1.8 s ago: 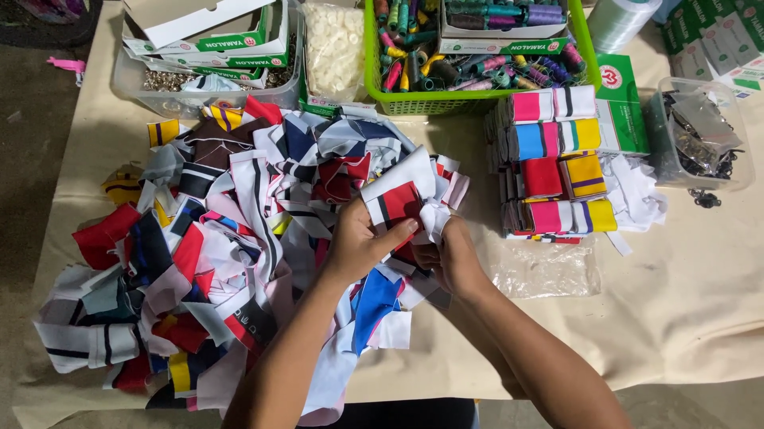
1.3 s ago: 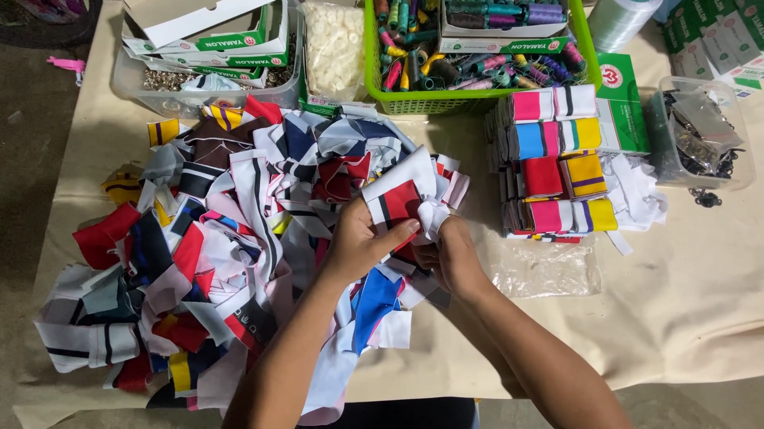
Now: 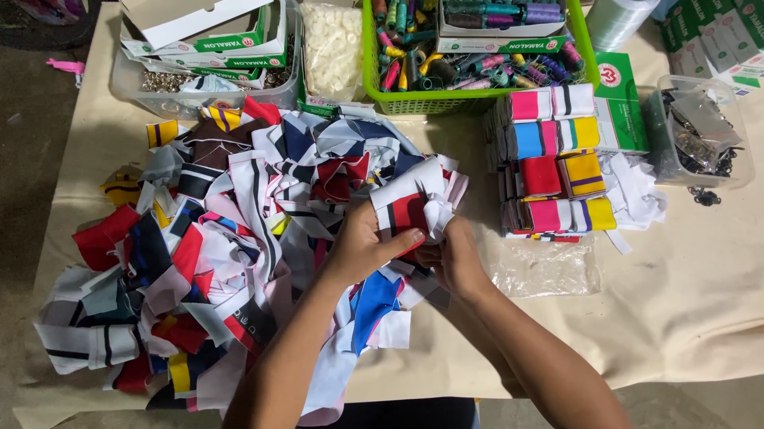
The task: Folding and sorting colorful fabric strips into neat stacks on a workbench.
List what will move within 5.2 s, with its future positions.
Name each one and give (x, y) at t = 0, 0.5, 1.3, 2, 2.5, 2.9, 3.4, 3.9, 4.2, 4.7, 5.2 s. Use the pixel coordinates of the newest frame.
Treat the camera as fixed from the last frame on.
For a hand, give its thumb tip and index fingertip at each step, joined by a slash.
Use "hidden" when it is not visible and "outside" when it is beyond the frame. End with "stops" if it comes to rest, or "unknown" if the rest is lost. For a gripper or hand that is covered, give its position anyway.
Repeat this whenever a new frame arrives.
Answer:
red and white fabric strip with black stripe: (406, 210) (406, 211) (364, 220) (394, 236) (382, 234) (377, 216) (378, 219) stops
small black thread snips: hidden hidden (449, 227) (434, 214) (435, 201) (426, 203) (412, 209) stops
left hand: (420, 238)/(422, 207) (420, 242)/(422, 206) (350, 167)/(355, 178) (418, 232)/(416, 224) (405, 219)/(393, 226) (383, 194)/(375, 171) (377, 192)/(378, 157) (396, 209)/(389, 162) (403, 218)/(403, 172) stops
right hand: (426, 219)/(420, 240) (427, 215)/(419, 233) (438, 261)/(439, 215) (393, 217)/(411, 228) (410, 206)/(416, 217) (425, 212)/(415, 194) (419, 201)/(433, 240) (415, 200)/(422, 230) (413, 205)/(421, 233) stops

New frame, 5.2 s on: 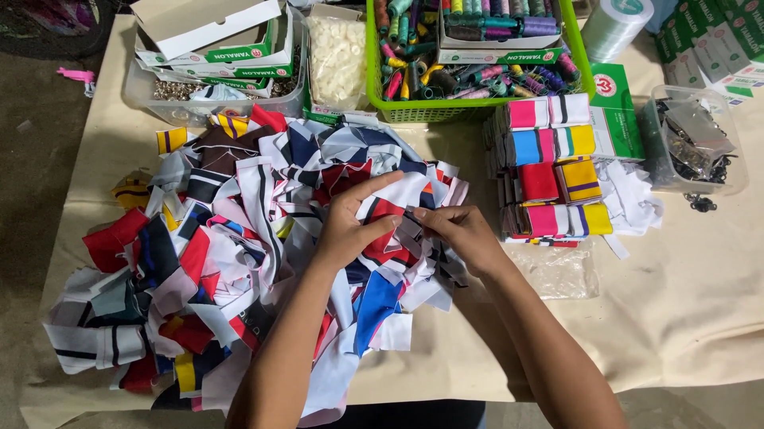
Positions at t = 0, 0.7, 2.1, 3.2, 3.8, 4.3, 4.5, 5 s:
red and white fabric strip with black stripe: (387, 223) (389, 224) (392, 224) (395, 223) (395, 223) (398, 224) (399, 226) (402, 228)
left hand: (400, 219)/(400, 174) (404, 222)/(404, 175) (409, 225)/(413, 178) (412, 228)/(415, 176) (412, 228)/(416, 177) (415, 231)/(420, 179) (417, 235)/(424, 183) (417, 238)/(417, 170)

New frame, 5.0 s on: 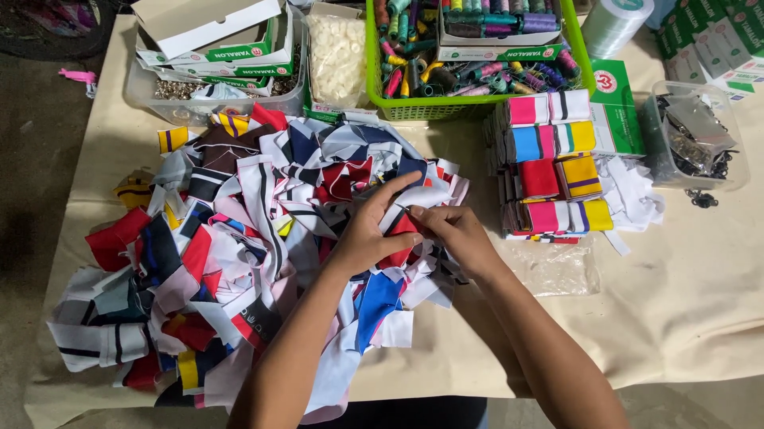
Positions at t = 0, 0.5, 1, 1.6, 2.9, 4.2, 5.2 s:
red and white fabric strip with black stripe: (402, 226) (404, 228) (381, 240) (390, 243) (382, 243) (382, 243) (376, 224)
small black thread snips: (411, 211) (411, 211) (375, 160) hidden hidden hidden hidden
left hand: (417, 236)/(417, 168) (421, 239)/(414, 160) (390, 210)/(355, 163) (388, 206)/(363, 161) (522, 306)/(513, 306) (509, 345)/(534, 364) (361, 164)/(370, 151)
right hand: (412, 209)/(413, 236) (413, 209)/(416, 236) (364, 177)/(392, 163) (402, 166)/(418, 161) (393, 175)/(392, 174) (395, 176)/(392, 176) (439, 167)/(447, 146)

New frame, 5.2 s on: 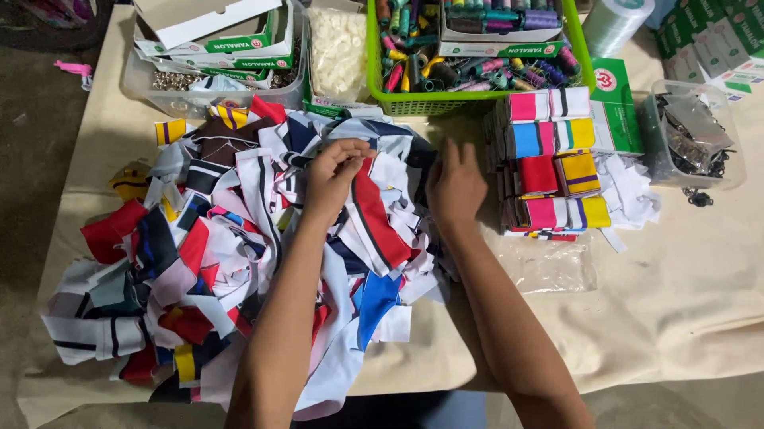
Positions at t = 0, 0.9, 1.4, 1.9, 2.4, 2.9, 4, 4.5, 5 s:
red and white fabric strip with black stripe: (375, 218) (385, 210) (346, 174) (352, 180) (400, 188) (385, 199) (408, 203) (418, 196) (413, 191)
left hand: (361, 158)/(370, 145) (375, 153)/(356, 162) outside/(609, 393) (453, 229)/(454, 220) (415, 192)/(389, 205) (356, 156)/(364, 146) (405, 193)/(399, 183) (417, 220)/(412, 194) (408, 189)/(408, 193)
right hand: (438, 162)/(447, 141) (376, 181)/(384, 187) (376, 176)/(378, 180) (387, 181)/(383, 191) (404, 161)/(396, 151) (437, 192)/(410, 191) (408, 225)/(411, 175) (411, 211)/(427, 164) (418, 197)/(422, 167)

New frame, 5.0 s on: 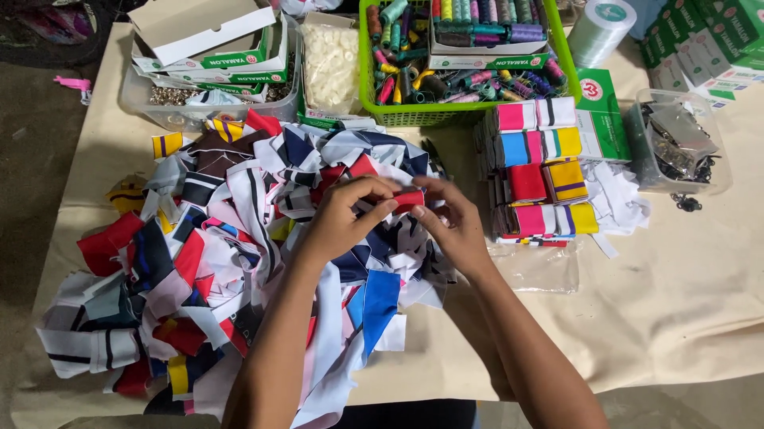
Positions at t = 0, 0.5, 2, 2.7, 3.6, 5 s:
red and white fabric strip with black stripe: (406, 200) (397, 199) (391, 184) (398, 184) (393, 186) (402, 196)
left hand: (400, 199)/(400, 203) (393, 194)/(397, 193) (394, 192)/(389, 183) (392, 188)/(394, 180) (393, 194)/(392, 181) (388, 183)/(395, 178)
right hand: (410, 206)/(415, 177) (405, 190)/(399, 196) (401, 181)/(400, 190) (409, 190)/(403, 186) (398, 192)/(395, 188) (416, 192)/(408, 190)

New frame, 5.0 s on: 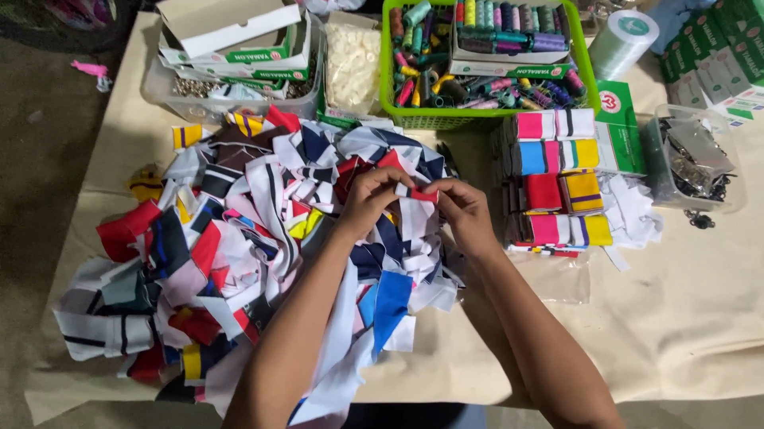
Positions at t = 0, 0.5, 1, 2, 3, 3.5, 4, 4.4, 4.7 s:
left hand: (404, 182)/(411, 178) (422, 194)/(419, 185) (411, 190)/(411, 189) (413, 191)/(410, 189) (393, 188)/(408, 189) (412, 195)/(408, 178) (406, 192)/(410, 186) (409, 194)/(411, 187) (399, 199)/(407, 192)
right hand: (431, 192)/(424, 190) (441, 186)/(431, 175) (421, 192)/(417, 193) (420, 187)/(415, 188) (437, 207)/(421, 190) (423, 195)/(418, 189) (419, 196)/(415, 190) (425, 194)/(419, 185) (431, 200)/(424, 190)

